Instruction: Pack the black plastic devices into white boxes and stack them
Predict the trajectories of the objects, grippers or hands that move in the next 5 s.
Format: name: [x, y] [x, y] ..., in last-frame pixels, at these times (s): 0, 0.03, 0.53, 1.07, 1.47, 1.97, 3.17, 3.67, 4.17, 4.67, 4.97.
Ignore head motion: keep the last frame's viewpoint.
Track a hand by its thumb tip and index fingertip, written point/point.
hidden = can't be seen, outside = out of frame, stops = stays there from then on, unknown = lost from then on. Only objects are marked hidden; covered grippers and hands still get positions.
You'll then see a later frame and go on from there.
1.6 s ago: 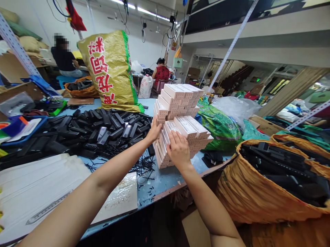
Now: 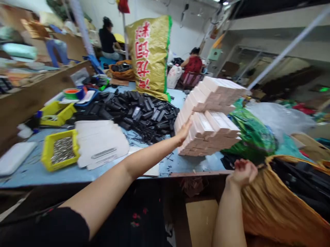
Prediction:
black plastic device: hidden hidden hidden hidden hidden hidden [138, 141] [137, 145] [142, 156] [133, 152] [130, 148]
white cardboard box: [106, 156] [106, 156] [106, 156] [106, 156] [106, 156] [106, 156] [106, 156] [106, 156] [106, 153] [105, 166] [111, 170]
left hand: [191, 121]/[194, 121] [187, 127]/[189, 126] [99, 172]/[100, 168] [76, 167]/[77, 160] [64, 158]/[68, 155] [65, 153]/[66, 152] [129, 151]/[128, 151] [128, 158]/[126, 154] [103, 160]/[106, 151] [109, 162]/[114, 160] [115, 180]/[120, 160]
right hand: [247, 163]/[244, 162] [231, 167]/[229, 165] [157, 167]/[157, 172] [160, 167]/[160, 172] [159, 168]/[161, 173] [159, 167]/[161, 172] [150, 137]/[151, 138] [147, 144]/[148, 145] [145, 149]/[151, 145] [133, 152]/[134, 146] [114, 168]/[116, 166]

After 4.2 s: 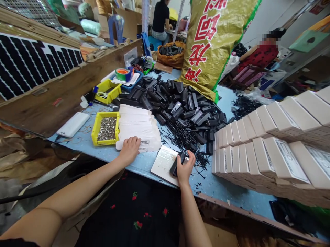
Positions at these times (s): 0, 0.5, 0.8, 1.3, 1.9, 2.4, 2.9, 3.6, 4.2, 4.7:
black plastic device: [178, 164] [178, 165] [179, 163] [179, 163] [179, 163] [182, 165] [178, 155] [148, 156] hidden hidden
white cardboard box: [141, 143] [141, 161] [147, 169] [149, 172] [149, 171] [139, 153] [153, 153] [149, 153] [152, 154] [157, 158]
thin black plastic stick: hidden hidden hidden hidden hidden hidden hidden [168, 138] [157, 151] hidden
left hand: [137, 149]/[141, 141] [146, 159]/[150, 156] [150, 183]/[155, 159] [159, 180]/[156, 149] [157, 178]/[158, 145] [135, 144]/[138, 141] [150, 163]/[147, 151] [153, 160]/[151, 144] [155, 159]/[153, 141] [155, 159]/[153, 149]
right hand: [181, 155]/[187, 151] [172, 158]/[175, 152] [151, 170]/[153, 168] [159, 169]/[153, 158] [158, 168]/[154, 155] [176, 166]/[178, 159] [173, 157]/[188, 152] [165, 142]/[166, 138] [154, 152]/[151, 146] [156, 150]/[153, 144]

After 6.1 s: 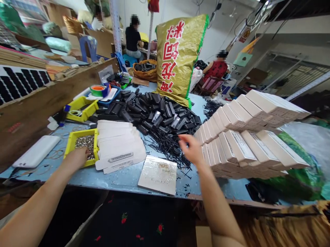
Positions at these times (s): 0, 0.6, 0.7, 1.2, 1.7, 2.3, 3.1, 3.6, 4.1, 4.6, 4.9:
black plastic device: hidden hidden hidden hidden [154, 128] [155, 164] [162, 170] [163, 168] [163, 168] [163, 172] [162, 189]
white cardboard box: [122, 160] [122, 160] [122, 160] [122, 160] [122, 160] [122, 160] [123, 168] [134, 176] [132, 185] [127, 188] [125, 179]
left hand: [90, 152]/[87, 155] [133, 163]/[133, 163] [139, 162]/[141, 161] [135, 163]/[136, 163] [132, 166]/[132, 167] [145, 171]/[138, 169] [129, 169]/[131, 167] [132, 193]/[138, 164] [144, 187]/[140, 156] [135, 173]/[134, 157] [135, 162]/[135, 159]
right hand: [186, 140]/[181, 133] [157, 133]/[152, 128] [155, 133]/[150, 131] [158, 137]/[153, 129] [152, 132]/[153, 124] [165, 154]/[164, 156] [159, 164]/[166, 154] [139, 186]/[143, 187] [142, 177]/[137, 169] [165, 178]/[156, 172] [162, 195]/[161, 177]

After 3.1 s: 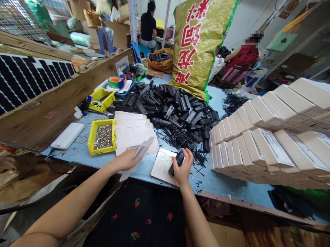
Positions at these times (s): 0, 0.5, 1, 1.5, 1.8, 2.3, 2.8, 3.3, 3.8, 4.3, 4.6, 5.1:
black plastic device: [176, 163] [179, 161] [179, 161] [176, 164] [177, 181] [189, 163] [187, 160] [160, 159] [174, 165] hidden hidden hidden
white cardboard box: [138, 156] [150, 165] [148, 174] [143, 175] [141, 167] [158, 162] [157, 168] [161, 158] [178, 161] [176, 162] [176, 163] [180, 172]
thin black plastic stick: hidden hidden hidden hidden hidden hidden hidden hidden [203, 168] [179, 161] hidden hidden
left hand: [144, 158]/[145, 156] [147, 181]/[152, 155] [158, 177]/[155, 147] [150, 163]/[148, 147] [150, 152]/[149, 149] [151, 159]/[153, 165] [150, 165]/[152, 173] [162, 168]/[159, 152] [178, 169]/[176, 154] [176, 167]/[175, 150] [178, 169]/[175, 146] [181, 162]/[175, 145]
right hand: [173, 156]/[181, 148] [154, 175]/[157, 176] [157, 167]/[152, 159] [178, 170]/[169, 164] [177, 188]/[176, 170] [201, 168]/[201, 157] [191, 159]/[197, 152] [189, 162]/[186, 158] [210, 172]/[208, 172] [180, 161]/[180, 161] [178, 161]/[173, 153] [172, 183]/[188, 160]

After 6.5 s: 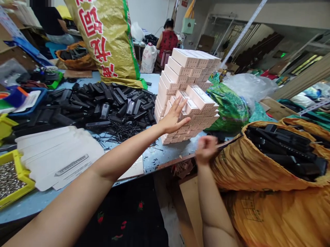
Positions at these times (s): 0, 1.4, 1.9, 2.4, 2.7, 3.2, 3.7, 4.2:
black plastic device: hidden [95, 122] [111, 155] [94, 154] [99, 167] [90, 159] [98, 161] [97, 163]
left hand: [191, 119]/[189, 99] [17, 183]/[19, 187] [62, 173]/[67, 173] [89, 166]/[93, 165] [72, 168]/[75, 167] [86, 170]/[84, 170] [89, 173]/[85, 175] [88, 173]/[83, 175]
right hand: [195, 135]/[190, 134] [96, 129]/[93, 123] [108, 152]/[114, 149] [106, 142]/[110, 143] [106, 170]/[104, 163] [104, 145]/[107, 147] [111, 147]/[114, 149] [110, 148]/[114, 149]

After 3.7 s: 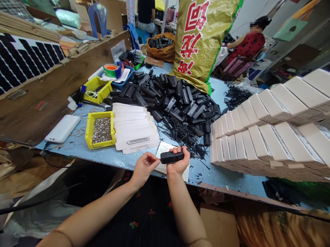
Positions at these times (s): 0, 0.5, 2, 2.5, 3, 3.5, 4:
black plastic device: [174, 156] [174, 158] [184, 156] [184, 156] [183, 155] [183, 155] [186, 160]
white cardboard box: [138, 142] [138, 142] [138, 142] [147, 157] [152, 162] [151, 169] [139, 152]
left hand: [161, 162]/[155, 160] [160, 161]/[154, 159] [129, 160]/[128, 152] [149, 161]/[154, 153] [149, 173]/[153, 154] [160, 173]/[158, 143] [133, 142]/[137, 140]
right hand: [185, 148]/[184, 150] [186, 149]/[185, 151] [182, 147]/[187, 144] [169, 157]/[171, 147] [160, 166]/[160, 167] [161, 162]/[156, 154] [178, 162]/[180, 154]

